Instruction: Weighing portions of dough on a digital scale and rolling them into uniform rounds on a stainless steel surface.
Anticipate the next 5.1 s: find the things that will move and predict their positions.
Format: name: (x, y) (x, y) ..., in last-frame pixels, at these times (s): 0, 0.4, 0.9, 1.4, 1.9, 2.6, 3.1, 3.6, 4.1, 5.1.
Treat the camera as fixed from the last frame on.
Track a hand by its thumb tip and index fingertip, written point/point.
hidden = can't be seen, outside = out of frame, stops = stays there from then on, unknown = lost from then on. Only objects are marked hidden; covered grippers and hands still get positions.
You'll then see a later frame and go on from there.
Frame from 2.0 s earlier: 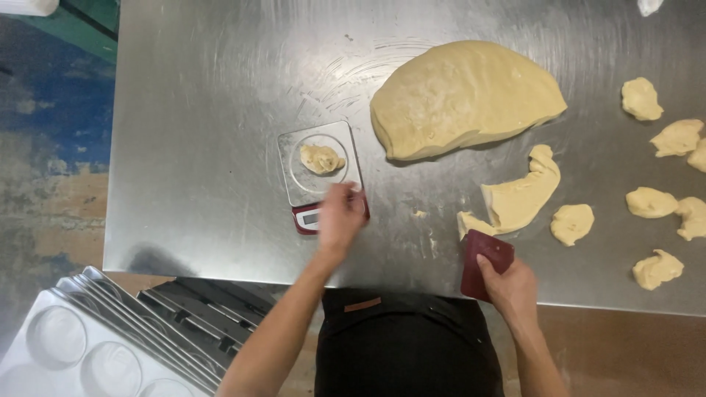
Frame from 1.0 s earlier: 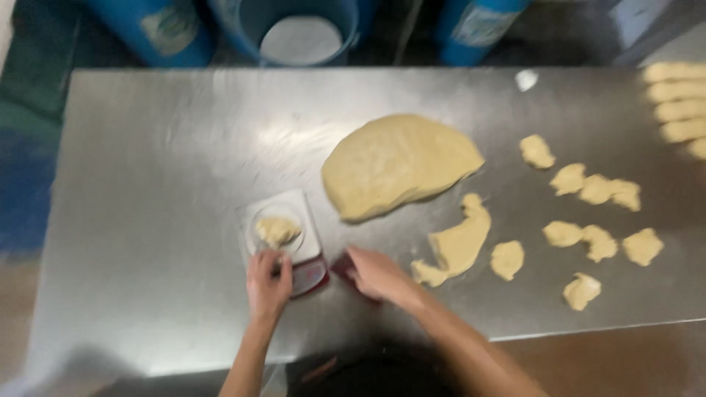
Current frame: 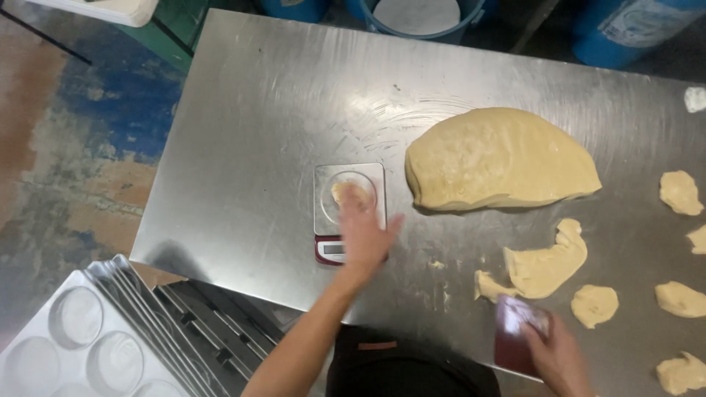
dark red dough scraper: (520, 334) (359, 209) (389, 257) (518, 365) (578, 258) (455, 278) (548, 341) (549, 351) (571, 364) (484, 285)
small dough portion: (349, 194) (343, 185) (439, 168) outside stops
irregular dough strip: (543, 266) (543, 266) (543, 266) (543, 266) (546, 277) (435, 295) (458, 293) (480, 296) (530, 313) (486, 309)
left hand: (408, 220)/(383, 185) (346, 189)/(344, 177) (431, 187)/(407, 137) (626, 305)/(647, 259) (553, 279)/(560, 263) (435, 300)/(411, 270) (467, 297)/(449, 248) (486, 289)/(477, 250) (512, 273)/(510, 251) (455, 293)/(455, 278)
right hand: (524, 327)/(537, 316) (371, 226)/(373, 209) (388, 266)/(395, 252) (529, 352)/(534, 343) (575, 255)/(578, 248) (460, 286)/(453, 269) (558, 326)/(554, 319) (554, 343)/(554, 335) (575, 350)/(576, 343) (485, 287)/(490, 280)

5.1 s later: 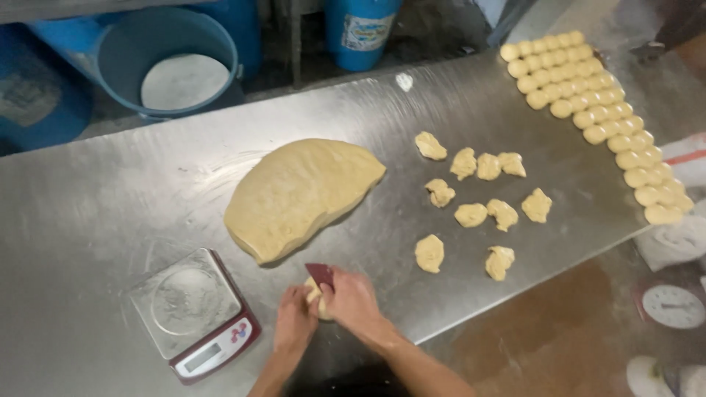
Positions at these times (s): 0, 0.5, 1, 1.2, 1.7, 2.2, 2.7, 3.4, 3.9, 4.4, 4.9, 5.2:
dark red dough scraper: (322, 278) (313, 279) (305, 274) (332, 281) (370, 310) (358, 312) (370, 297) (395, 298) (395, 284) (364, 295) (297, 291) (155, 279)
irregular dough strip: (319, 300) (330, 272) stops
small dough portion: hidden (306, 295) (199, 288) (191, 281) (191, 281) (191, 281) (191, 281) (191, 281) (191, 281) (191, 281) (191, 281) (166, 264)
left hand: (315, 296)/(309, 284) (310, 313)/(299, 295) (220, 300)/(183, 274) (261, 294)/(251, 282) (328, 302)/(312, 290) (318, 299)/(313, 297) (369, 390)/(342, 333) unknown
right hand: (323, 279)/(326, 270) (309, 284)/(313, 277) (304, 278)/(311, 271) (327, 277)/(334, 263) (367, 303)/(374, 295) (355, 306)/(360, 292) (367, 296)/(373, 286) (393, 301)/(400, 290) (388, 282)/(396, 274) (357, 293)/(364, 282) (287, 286)/(294, 265) (169, 285)/(164, 265)

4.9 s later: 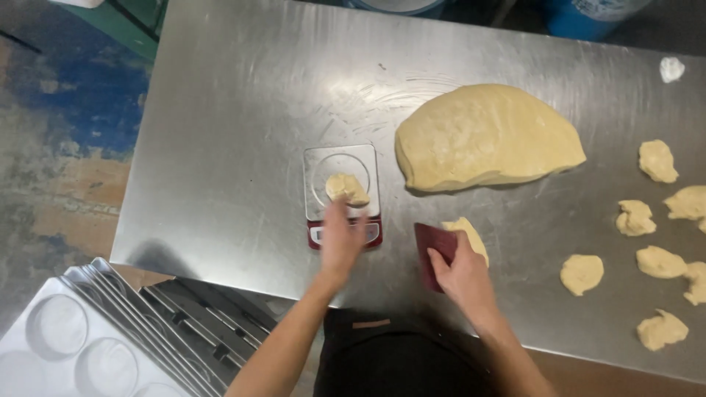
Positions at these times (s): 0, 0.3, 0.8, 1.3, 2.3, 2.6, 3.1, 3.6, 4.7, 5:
dark red dough scraper: (435, 256) (325, 179) (465, 302) (493, 323) (364, 198) (402, 215) (463, 243) (438, 247) (480, 311) (442, 254)
irregular dough strip: (468, 238) (468, 238) (468, 238) (472, 251) (462, 260) (462, 260) (454, 266) (485, 260) stops
small dough portion: (346, 189) (335, 170) (350, 187) (350, 187) (335, 173) (474, 187) (614, 233) stops
small dough portion: hidden hidden hidden hidden hidden hidden hidden (420, 252) (367, 188) (367, 188)
left hand: (371, 216)/(351, 197) (325, 194)/(325, 185) (404, 245)/(398, 221) (474, 261)/(473, 241) (331, 165)/(329, 165) (505, 194)/(494, 128) (441, 260)/(438, 249) (418, 264)/(409, 232) (441, 276)/(439, 271) (428, 252)/(422, 251)
right hand: (428, 246)/(443, 231) (333, 190)/(336, 171) (461, 302)/(471, 288) (491, 313)/(507, 306) (365, 227)/(372, 193) (397, 230)/(403, 213) (464, 246)/(473, 241) (438, 241)/(442, 230) (480, 298)/(487, 290) (440, 250)/(450, 245)

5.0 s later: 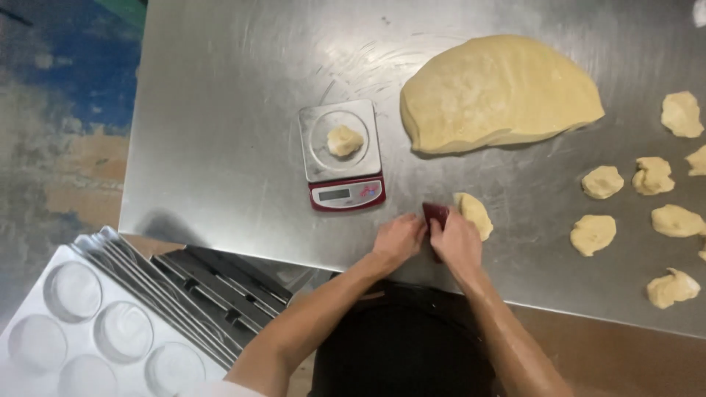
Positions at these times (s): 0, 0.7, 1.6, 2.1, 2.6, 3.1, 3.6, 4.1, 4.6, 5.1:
dark red dough scraper: (436, 227) (490, 269) (453, 251) (494, 275) (470, 272) (441, 249) (426, 243) (454, 267) (511, 302) (462, 241)
small dough portion: (344, 140) (344, 140) (344, 140) (344, 140) (344, 140) (344, 140) (336, 148) (313, 142) (580, 199) (580, 199)
left hand: (422, 226)/(417, 225) (448, 252)/(442, 239) (379, 189)/(367, 172) (440, 247)/(443, 232) (444, 238)/(437, 235) (405, 215)/(401, 205) (364, 151)/(341, 114) (302, 107)/(314, 114) (520, 214)/(537, 180) (448, 264)/(429, 238)
right hand: (433, 223)/(444, 218) (484, 256)/(496, 251) (450, 240)/(463, 236) (490, 261)/(502, 257) (467, 259)/(476, 251) (438, 237)/(447, 230) (423, 232)/(436, 227) (455, 252)/(460, 245) (517, 283)/(521, 281) (459, 238)/(461, 235)

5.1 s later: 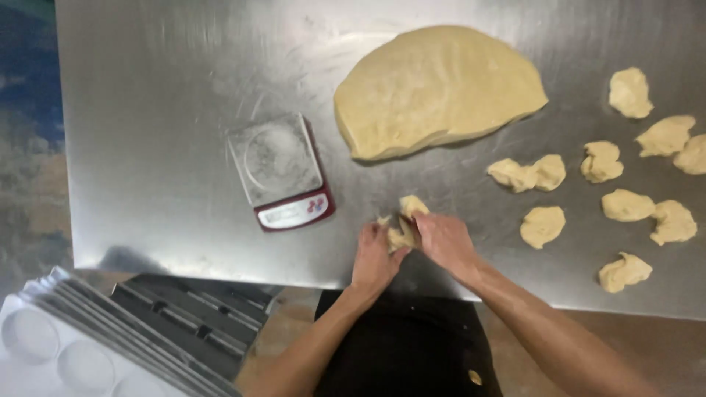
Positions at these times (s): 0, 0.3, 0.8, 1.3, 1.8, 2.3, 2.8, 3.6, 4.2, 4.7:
dark red dough scraper: (417, 229) (383, 221) (453, 232) (405, 234) (412, 232) (462, 260) (402, 230) (448, 267) (403, 241) (443, 260)
irregular dough strip: (406, 224) (410, 227) (410, 227) (397, 212) (383, 245) stops
small dough portion: hidden (368, 238) (268, 184) stops
left hand: (406, 253)/(386, 227) (373, 236)/(362, 220) (373, 202)/(363, 198) (382, 223)/(381, 228) (313, 168)/(292, 143) (412, 235)/(409, 227) (386, 230)/(382, 227) (398, 237)/(395, 231) (331, 185)/(322, 174) (395, 233)/(393, 222)
right hand: (414, 227)/(417, 223) (381, 214)/(388, 205) (451, 216)/(464, 211) (401, 229)/(412, 223) (409, 223)/(420, 215) (455, 246)/(468, 242) (396, 223)/(407, 217) (440, 251)/(455, 246) (396, 226)/(408, 223) (436, 245)/(450, 239)

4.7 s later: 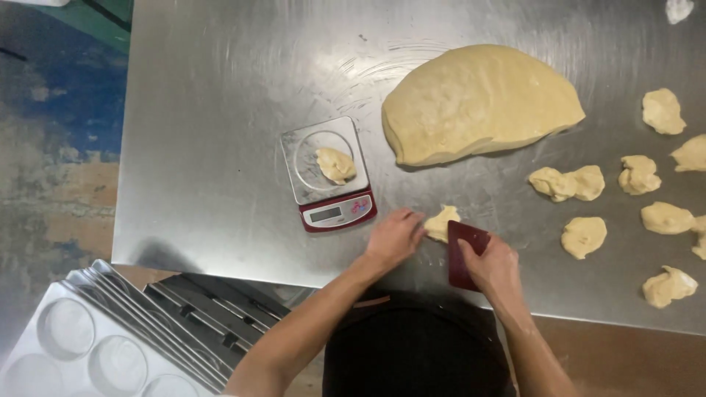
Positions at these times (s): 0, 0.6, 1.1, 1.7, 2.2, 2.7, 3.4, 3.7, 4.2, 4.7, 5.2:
dark red dough scraper: (469, 256) (431, 244) (409, 227) (368, 216) (505, 281) (522, 269) (438, 225) (494, 207) (517, 247) (475, 215) (425, 172)
irregular dough strip: (442, 223) (442, 223) (442, 223) (442, 223) (442, 223) (483, 224) (431, 219) (325, 153) stops
small dough portion: (335, 165) (335, 165) (326, 142) (379, 117) (521, 182) stops
left hand: (420, 228)/(418, 218) (413, 231)/(411, 227) (338, 159)/(321, 130) (371, 136)/(369, 102) (430, 221)/(427, 210) (457, 244)/(460, 241) (426, 227)/(418, 204) (335, 190)/(302, 134) (284, 133)/(265, 109) (423, 158)/(413, 167) (379, 175)/(366, 170)
right hand: (463, 240)/(475, 235) (427, 232)/(436, 227) (401, 214)/(413, 210) (365, 221)/(368, 216) (502, 263)/(514, 262) (522, 253)/(534, 251) (439, 212)/(446, 208) (502, 191)/(508, 184) (522, 233)/(539, 232) (468, 204)/(479, 196) (425, 173)/(430, 166)

